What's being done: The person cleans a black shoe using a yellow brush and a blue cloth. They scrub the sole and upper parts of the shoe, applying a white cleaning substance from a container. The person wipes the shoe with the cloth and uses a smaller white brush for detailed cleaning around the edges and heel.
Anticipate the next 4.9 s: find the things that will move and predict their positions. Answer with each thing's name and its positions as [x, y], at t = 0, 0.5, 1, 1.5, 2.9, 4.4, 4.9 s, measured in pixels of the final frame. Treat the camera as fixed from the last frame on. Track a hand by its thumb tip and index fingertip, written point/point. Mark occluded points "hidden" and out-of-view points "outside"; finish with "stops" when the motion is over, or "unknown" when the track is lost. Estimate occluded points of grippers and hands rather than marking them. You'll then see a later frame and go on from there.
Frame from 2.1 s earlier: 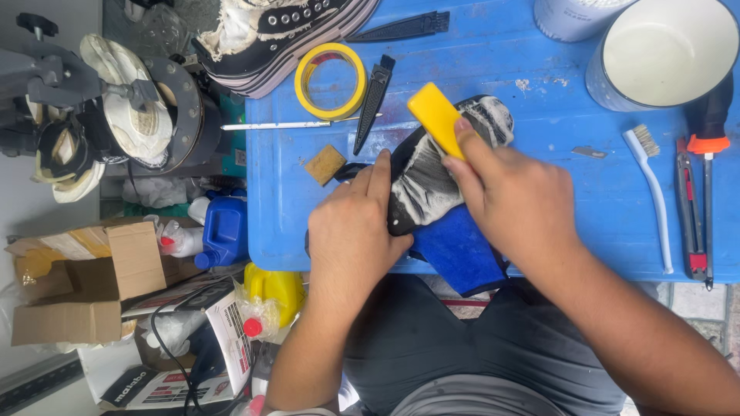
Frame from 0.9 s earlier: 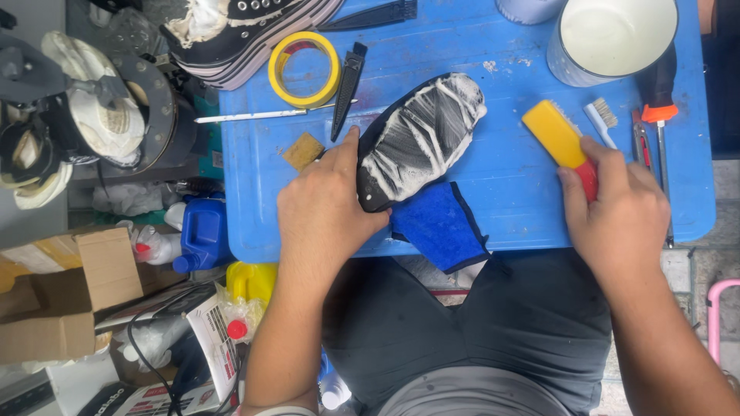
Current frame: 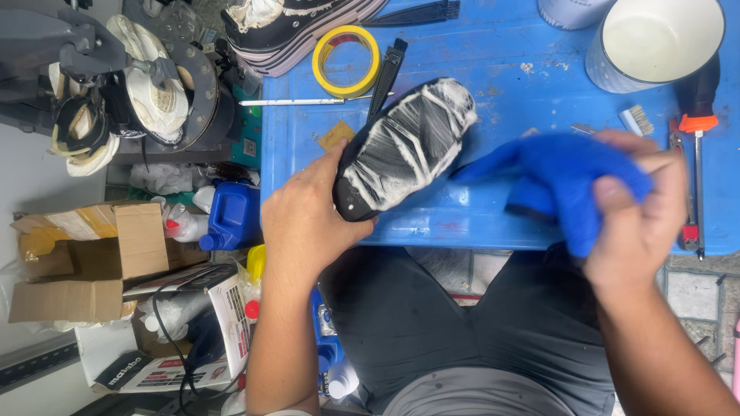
black shoe with ridged surface: [404, 148] [404, 172] [433, 151] [414, 167] [413, 162] [416, 165] [409, 173]
blue cloth with black trim: [564, 185] [440, 150] [441, 117] [414, 140] [461, 164] [420, 189] [418, 138]
left hand: [372, 220]/[343, 141] [370, 229]/[360, 152] [378, 219]/[363, 151] [374, 223]/[365, 151] [376, 226]/[366, 146] [372, 230]/[364, 153] [375, 226]/[362, 154]
right hand: [597, 182]/[604, 177] [445, 152]/[452, 119] [372, 189]/[373, 150] [375, 208]/[372, 137] [442, 213]/[436, 172] [415, 214]/[422, 197] [403, 138]/[400, 120]

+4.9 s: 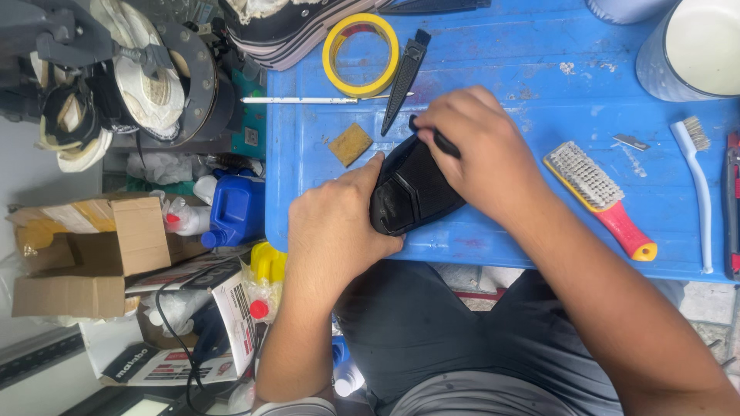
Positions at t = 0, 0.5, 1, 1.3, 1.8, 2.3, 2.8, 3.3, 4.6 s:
black shoe with ridged surface: [430, 179] [441, 173] [441, 173] [444, 173] [442, 174] [442, 176] [436, 176] [449, 162] [380, 139]
blue cloth with black trim: [444, 142] [485, 194] [482, 201] [516, 156] [470, 114] [506, 162] [493, 154] hidden [441, 176]
left hand: [392, 237]/[378, 158] [394, 236]/[383, 155] [393, 237]/[382, 151] [395, 235]/[385, 151] [394, 238]/[383, 152] [393, 243]/[385, 154] [388, 236]/[380, 153] [389, 236]/[374, 148] [412, 249]/[294, 171]
right hand: [425, 140]/[424, 121] [468, 191]/[473, 180] [472, 200]/[472, 187] [504, 147]/[507, 141] [469, 124]/[476, 106] [502, 167]/[505, 156] [473, 138]/[484, 123] [392, 164]/[405, 164] [453, 155]/[458, 134]

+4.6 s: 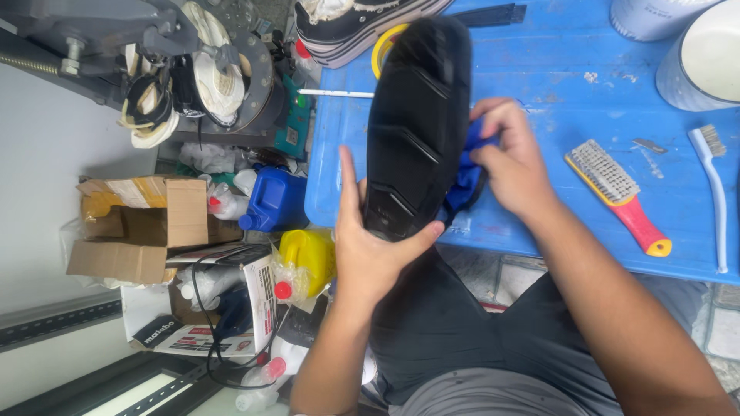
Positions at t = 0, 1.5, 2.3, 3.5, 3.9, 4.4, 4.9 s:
black shoe with ridged surface: [417, 127] [483, 144] [490, 142] [486, 127] [483, 122] [479, 122] [472, 127]
yellow scrub brush with red handle: [616, 196] [616, 196] outside outside outside [520, 141] [545, 101]
blue cloth with black trim: [467, 168] [505, 177] stops
left hand: [436, 228]/[338, 149] [454, 199]/[428, 133] [456, 208]/[437, 139] [474, 192]/[441, 111] [475, 191]/[436, 114] [473, 191]/[427, 117] [463, 214]/[422, 127]
right hand: [479, 153]/[486, 134] [617, 193]/[643, 163] outside outside outside [514, 184]/[544, 142] [529, 157]/[561, 133]

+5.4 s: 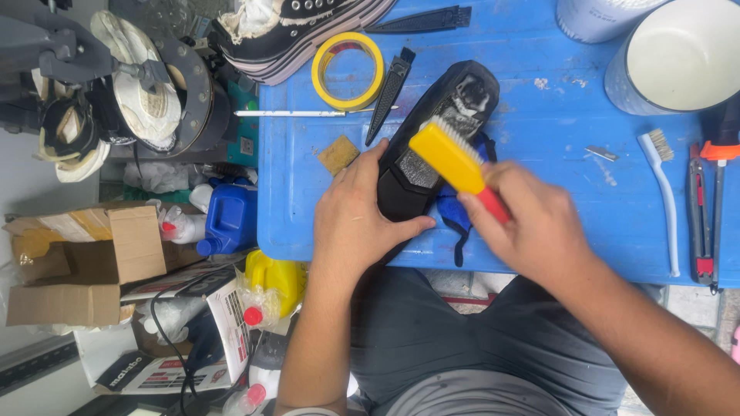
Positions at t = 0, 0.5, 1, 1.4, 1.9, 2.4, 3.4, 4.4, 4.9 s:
black shoe with ridged surface: [437, 139] [438, 136] [438, 138] [437, 140] [439, 141] [442, 134] [442, 137] [436, 145] [445, 156]
yellow scrub brush with red handle: [460, 169] [435, 201] [523, 95] [498, 103] [501, 115] [459, 156] [478, 163] [536, 99] [532, 141]
right hand: [463, 201]/[488, 178] [445, 231]/[447, 199] [510, 136]/[526, 115] [495, 133]/[517, 109] [497, 144]/[518, 110] [463, 190]/[480, 161] [481, 190]/[495, 159] [531, 126]/[549, 104] [553, 162]/[550, 150]

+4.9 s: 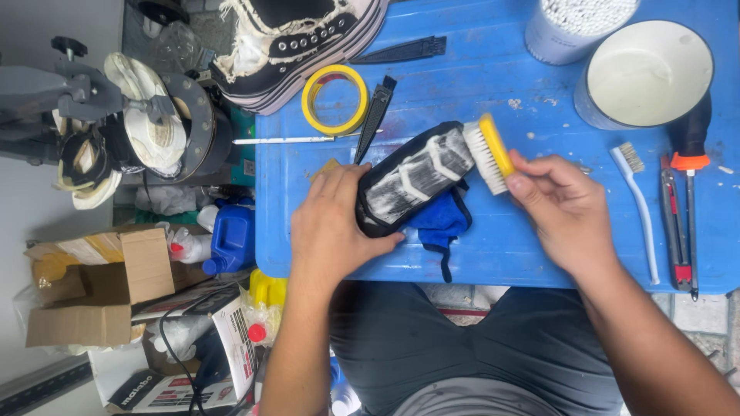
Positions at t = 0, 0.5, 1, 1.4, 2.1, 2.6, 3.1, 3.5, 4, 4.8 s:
black shoe with ridged surface: [414, 177] [412, 178] [403, 176] [390, 165] [413, 184] [417, 185] [414, 185] [412, 188] [416, 186] [406, 182]
yellow scrub brush with red handle: [497, 159] [485, 134] [473, 125] [488, 157] [465, 120] [474, 123] [490, 142] [514, 183] [507, 170] [475, 140]
left hand: [395, 239]/[367, 169] [395, 234]/[368, 171] [388, 234]/[362, 171] [375, 230]/[357, 161] [393, 239]/[368, 175] stops
right hand: [517, 179]/[515, 167] [503, 137]/[496, 149] [492, 126]/[490, 145] [504, 153]/[495, 169] [486, 130]/[478, 130] [496, 133]/[488, 138] [509, 154]/[500, 152] [533, 189]/[522, 187] [526, 176]/[518, 183] [477, 170]/[489, 141]

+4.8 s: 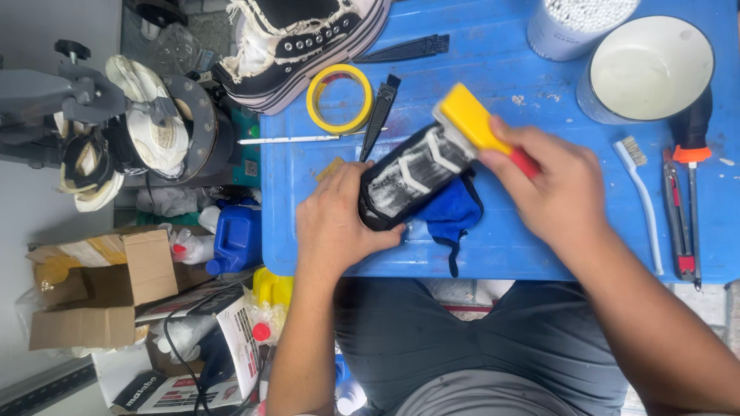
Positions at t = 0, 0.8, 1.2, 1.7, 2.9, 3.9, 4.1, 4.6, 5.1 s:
black shoe with ridged surface: [415, 173] [418, 162] [422, 164] [426, 160] [418, 162] [420, 161] [420, 159] [410, 155] [422, 160]
yellow scrub brush with red handle: [486, 129] [501, 182] [457, 148] [445, 174] [459, 166] [492, 128] [436, 202] [481, 134] [475, 85]
left hand: [401, 229]/[370, 167] [405, 220]/[369, 163] [414, 214]/[372, 159] [417, 220]/[371, 158] [414, 242]/[375, 156] [415, 238]/[374, 154] [413, 235]/[376, 152] stops
right hand: [487, 160]/[499, 131] [495, 204]/[512, 176] [459, 177]/[474, 151] [445, 204]/[458, 174] [456, 195]/[474, 170] [480, 167]/[497, 139] [445, 218]/[457, 192] [480, 168]/[499, 136] [487, 92]/[495, 92]

